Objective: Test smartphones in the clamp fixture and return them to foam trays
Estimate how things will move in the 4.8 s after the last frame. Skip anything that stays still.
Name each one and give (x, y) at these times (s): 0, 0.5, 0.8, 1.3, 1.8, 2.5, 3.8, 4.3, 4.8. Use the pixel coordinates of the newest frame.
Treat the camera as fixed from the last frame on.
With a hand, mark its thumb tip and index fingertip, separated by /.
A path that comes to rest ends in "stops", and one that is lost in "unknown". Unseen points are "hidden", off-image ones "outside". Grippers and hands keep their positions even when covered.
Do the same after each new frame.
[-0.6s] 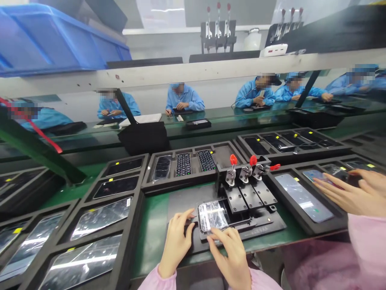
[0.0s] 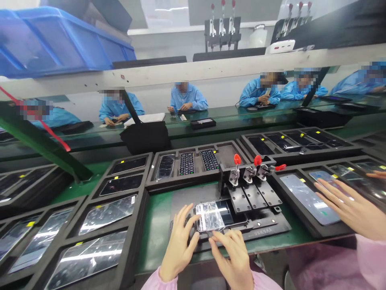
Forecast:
red-handled toggle clamp lever: (237, 160) (237, 160) (238, 159) (238, 188) stops
left hand: (197, 231)/(202, 216) (207, 232)/(214, 224) (203, 228)/(211, 228) (202, 229)/(208, 226) (202, 231)/(209, 224) (200, 226)/(208, 218) (180, 216)/(184, 208) (186, 226)/(186, 212) (188, 226)/(191, 218)
right hand: (216, 241)/(214, 234) (219, 240)/(216, 236) (236, 165)/(235, 157) (239, 208)/(236, 198) (245, 212)/(242, 198) (255, 224)/(251, 215) (201, 238)/(204, 217) (237, 260)/(239, 275) unknown

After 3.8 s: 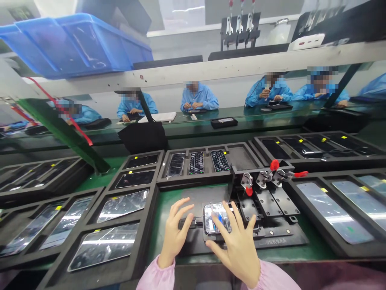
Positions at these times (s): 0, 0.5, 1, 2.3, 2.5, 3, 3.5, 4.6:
smartphone with clear protective film: (224, 217) (224, 217) (224, 217) (224, 217) (224, 217) (224, 217) (224, 217) (239, 216)
black sliding phone holder: (226, 231) (226, 231) (226, 231) (226, 231) (226, 231) (226, 231) (226, 231) (241, 230)
red-handled toggle clamp lever: (249, 190) (249, 190) (249, 190) (249, 190) (249, 190) (249, 191) (253, 196) (256, 166)
left hand: (189, 215)/(194, 207) (195, 225)/(195, 212) (197, 225)/(200, 218) (197, 224)/(199, 217) (196, 224)/(199, 217) (196, 224)/(199, 217) (197, 224)/(199, 216) (211, 223)/(214, 210)
right hand: (210, 239)/(214, 219) (247, 267)/(250, 284) unknown

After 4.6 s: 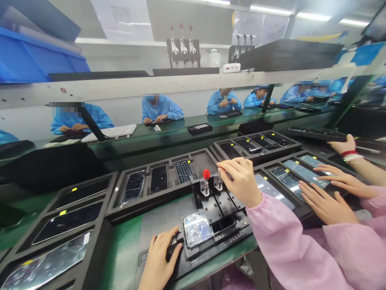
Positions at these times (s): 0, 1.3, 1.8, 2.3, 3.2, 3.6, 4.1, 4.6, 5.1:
smartphone with clear protective film: (204, 226) (202, 225) (202, 225) (202, 225) (202, 225) (202, 225) (202, 225) (204, 225) (217, 222)
black sliding phone holder: (209, 239) (210, 238) (210, 238) (210, 238) (210, 238) (210, 238) (210, 238) (210, 238) (222, 232)
red-handled toggle clamp lever: (221, 171) (222, 189) (222, 189) (222, 189) (221, 191) (221, 192) (221, 192) (225, 173) (225, 173)
red-handled toggle clamp lever: (241, 172) (241, 172) (241, 172) (241, 172) (241, 172) (241, 172) (241, 172) (240, 172) (243, 188)
right hand: (223, 171)/(219, 168) (251, 223)/(245, 216) (261, 228)/(256, 221) (260, 212)/(254, 204) (223, 195)/(222, 191) (222, 194)/(224, 192) (222, 194)/(223, 193) (243, 174)/(240, 170) (246, 193)/(242, 188)

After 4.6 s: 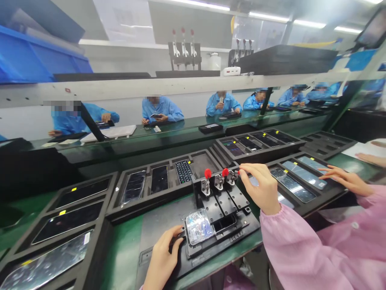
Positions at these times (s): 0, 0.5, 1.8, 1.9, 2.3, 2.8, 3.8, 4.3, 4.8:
smartphone with clear protective film: (205, 224) (217, 221) (218, 220) (218, 220) (218, 220) (218, 220) (218, 220) (218, 220) (212, 223)
black sliding phone holder: (210, 238) (223, 231) (223, 231) (223, 231) (223, 231) (223, 231) (223, 231) (223, 231) (217, 237)
red-handled toggle clamp lever: (241, 172) (243, 187) (234, 186) (234, 186) (234, 186) (234, 186) (234, 186) (234, 185) (242, 171)
left hand: (180, 238)/(182, 229) (193, 233)/(193, 220) (192, 233)/(193, 217) (192, 233)/(193, 218) (191, 234)/(193, 218) (192, 234)/(194, 219) (192, 234)/(194, 219) (193, 234)/(195, 219) (182, 238)/(186, 222)
right hand: (244, 174)/(241, 169) (247, 192)/(243, 187) (265, 229)/(259, 225) (264, 229)/(259, 225) (261, 229)/(256, 225) (259, 222)/(255, 219) (238, 191)/(242, 187) (234, 187)/(239, 186) unknown

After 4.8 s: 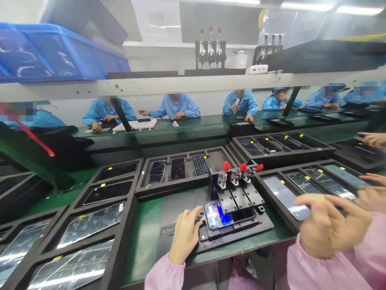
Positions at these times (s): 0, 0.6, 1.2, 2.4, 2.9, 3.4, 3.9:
smartphone with clear protective film: (226, 213) (172, 228) (174, 227) (175, 227) (175, 227) (168, 230) (169, 219)
black sliding phone holder: (230, 226) (171, 244) stops
left hand: (196, 222)/(201, 208) (140, 241)/(139, 227) (148, 248)/(148, 233) (152, 253)/(153, 238) (160, 250)/(159, 236) outside/(219, 272) outside/(157, 282)

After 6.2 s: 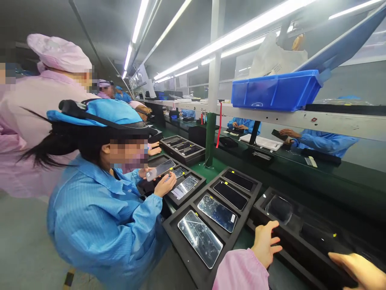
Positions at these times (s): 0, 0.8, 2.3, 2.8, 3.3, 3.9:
smartphone with clear protective film: hidden (265, 171) (246, 179) stops
black foam tray of phones: (329, 246) (231, 215) (247, 232) stops
smartphone with yellow sticker: hidden (278, 234) (289, 221) (317, 268) outside outside

